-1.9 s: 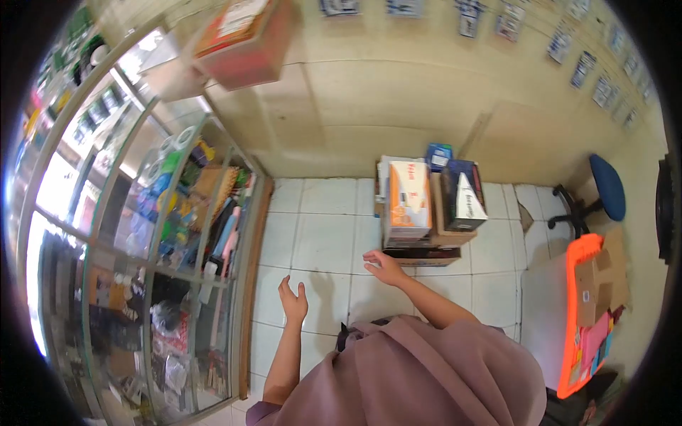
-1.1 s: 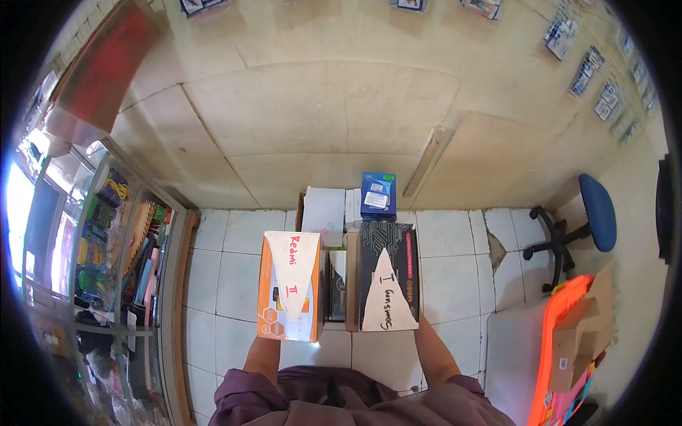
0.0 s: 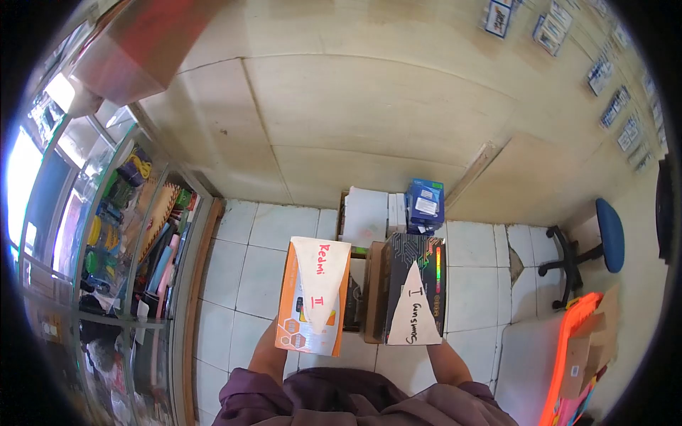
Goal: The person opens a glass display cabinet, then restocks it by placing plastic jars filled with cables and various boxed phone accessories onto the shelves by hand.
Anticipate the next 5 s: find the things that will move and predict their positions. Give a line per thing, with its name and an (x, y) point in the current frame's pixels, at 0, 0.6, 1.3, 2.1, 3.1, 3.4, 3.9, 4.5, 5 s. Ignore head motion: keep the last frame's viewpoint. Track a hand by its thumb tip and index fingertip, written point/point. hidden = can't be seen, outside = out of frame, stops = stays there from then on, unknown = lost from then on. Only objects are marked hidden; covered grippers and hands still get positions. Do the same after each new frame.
large open cardboard carton: (355, 317) (327, 327) (305, 336) (309, 328) stops
orange and white Redmi II box: (314, 296) (284, 327) (262, 363) (283, 375) (288, 389) outside hidden hidden hidden
black Samsung I box: (415, 290) (380, 281) (312, 265) (369, 290) (377, 289) (414, 305) hidden hidden hidden
small brown taped box: (374, 292) (343, 297) (297, 306) (326, 304) stops
left hand: (311, 293)/(309, 292) (273, 323)/(272, 322) (271, 364)/(269, 360) (235, 409)/(217, 391) (380, 399)/outside outside unknown

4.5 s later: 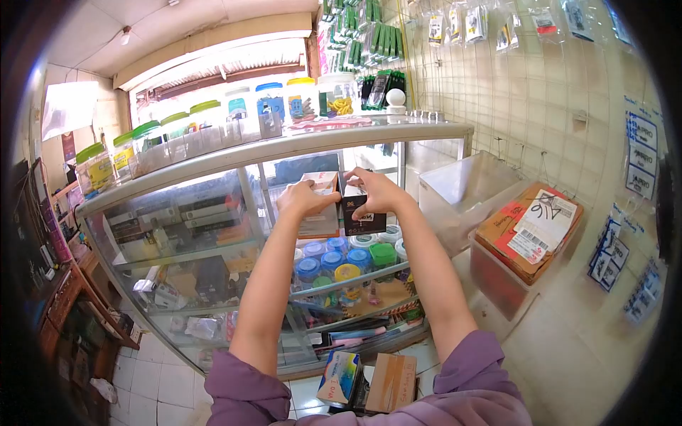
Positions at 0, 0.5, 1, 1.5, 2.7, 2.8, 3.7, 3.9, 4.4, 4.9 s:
orange and white Redmi II box: (320, 202) (335, 185) (365, 168) (373, 163) (383, 164) stops
black Samsung I box: (363, 208) (365, 180) (397, 167) (402, 164) (411, 164) stops
left hand: (338, 199)/(309, 187) (340, 200)/(316, 186) (371, 179)/(351, 169) (371, 178)/(366, 168) (381, 200)/(380, 195) (377, 203)/(377, 202) (343, 390)/(323, 366) (346, 399)/(315, 382) (347, 400)/(319, 387) (347, 404)/(314, 391)
right hand: (358, 217)/(346, 178) (364, 193)/(360, 174) (385, 182)/(398, 157) (381, 185)/(388, 174) (388, 189)/(394, 177) (384, 196)/(385, 193) (379, 400)/(403, 379) (366, 415)/(406, 403) (357, 408)/(392, 403) (365, 415)/(394, 406)

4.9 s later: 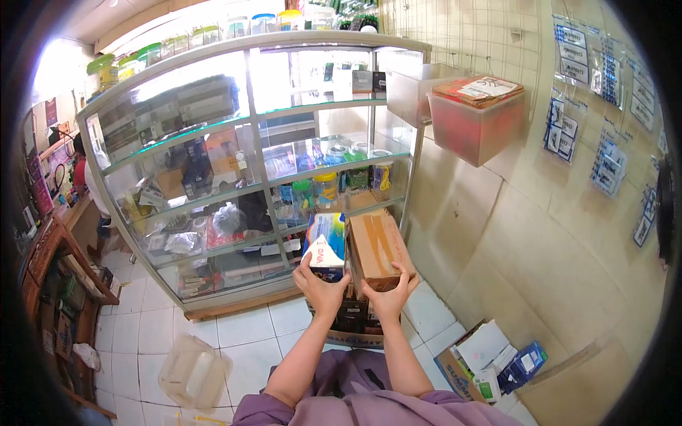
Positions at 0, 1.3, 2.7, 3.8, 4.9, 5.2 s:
blue Vivo box: (326, 243) (302, 82) (331, 83) (333, 83) (333, 79) (338, 82)
small brown taped box: (379, 248) (347, 88) (368, 78) (369, 76) (375, 75) (370, 81)
left hand: (344, 273)/(308, 256) (318, 81)/(290, 68) (329, 82)/(330, 70) (330, 80)/(328, 70) (338, 98)/(335, 77) (340, 97)/(332, 104)
right hand: (366, 284)/(396, 265) (331, 78)/(354, 63) (348, 78)/(353, 57) (351, 81)/(372, 64) (365, 83)/(378, 62) (361, 95)/(374, 85)

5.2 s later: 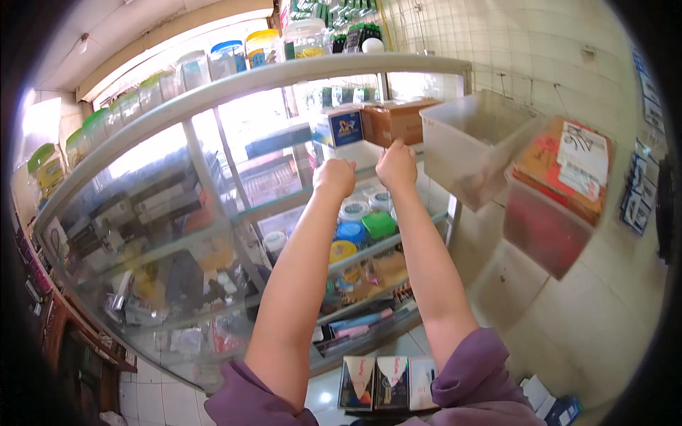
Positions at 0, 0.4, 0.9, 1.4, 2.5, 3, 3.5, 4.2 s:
black Redmi I box: (391, 382) (391, 382) (391, 382) (392, 380) (395, 384) (323, 286) (284, 154) (314, 107)
white Vivo II box: (422, 382) (422, 382) (422, 382) (424, 378) (448, 369) (423, 274) (350, 146) (361, 97)
left hand: (354, 167)/(343, 177) (365, 339)/(357, 308) (403, 419)/(381, 396) (409, 417)/(386, 405) (429, 425)/outside (392, 363)/(315, 372) (326, 177)/(265, 165) (334, 97)/(291, 96)
right hand: (383, 154)/(400, 135) (407, 325)/(418, 302) (407, 419)/(436, 394) (412, 417)/(440, 397) outside/(477, 400) (421, 369)/(480, 323) (353, 195)/(383, 140) (347, 104)/(378, 79)

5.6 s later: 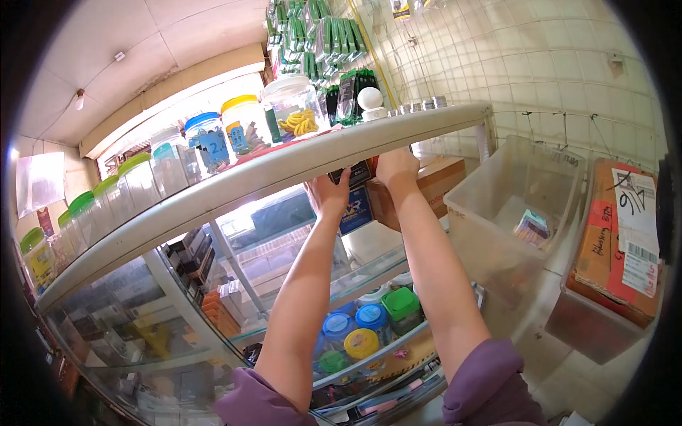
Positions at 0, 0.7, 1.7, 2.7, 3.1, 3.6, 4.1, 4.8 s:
black Redmi I box: (353, 175) (347, 177) (337, 172) stops
white Vivo II box: (377, 165) (397, 159) (373, 158) stops
black Realme box with rainbow print: outside outside outside outside outside outside outside (307, 389)
black Samsung II box: outside outside outside outside outside outside outside (421, 374)
left hand: (348, 171)/(319, 157) (341, 175)/(313, 162) (369, 318)/(357, 296) outside outside outside outside outside
right hand: (383, 159)/(384, 158) (370, 168)/(371, 160) (387, 315)/(382, 298) outside outside outside outside outside

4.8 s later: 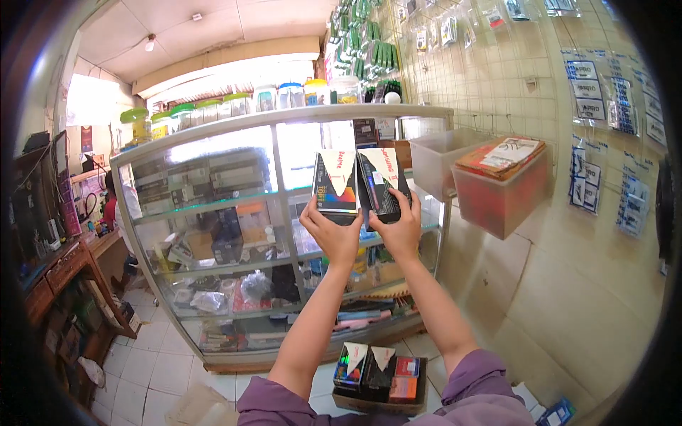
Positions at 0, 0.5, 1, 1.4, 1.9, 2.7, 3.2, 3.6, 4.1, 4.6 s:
black Realme box with rainbow print: (336, 183) (319, 162) (325, 167) (326, 163) (320, 160) (319, 161) (319, 161) (319, 161) hidden hidden
black Samsung II box: (383, 181) (352, 159) (356, 162) (351, 161) (344, 157) (343, 158) (343, 158) (343, 158) hidden hidden
left hand: (359, 211)/(316, 197) (336, 169)/(306, 160) (321, 180)/(310, 155) (319, 176)/(312, 150) (325, 174)/(307, 151) (334, 183)/(324, 181) (350, 318)/(339, 294) (357, 373)/(342, 357) (361, 386)/(347, 365) (360, 382)/(345, 365)
right hand: (373, 215)/(394, 191) (343, 176)/(360, 159) (347, 168)/(365, 157) (353, 169)/(361, 160) (346, 166)/(352, 156) (358, 187)/(359, 173) (381, 311)/(381, 291) (374, 373)/(386, 357) (363, 378)/(370, 366) (362, 380)/(379, 364)

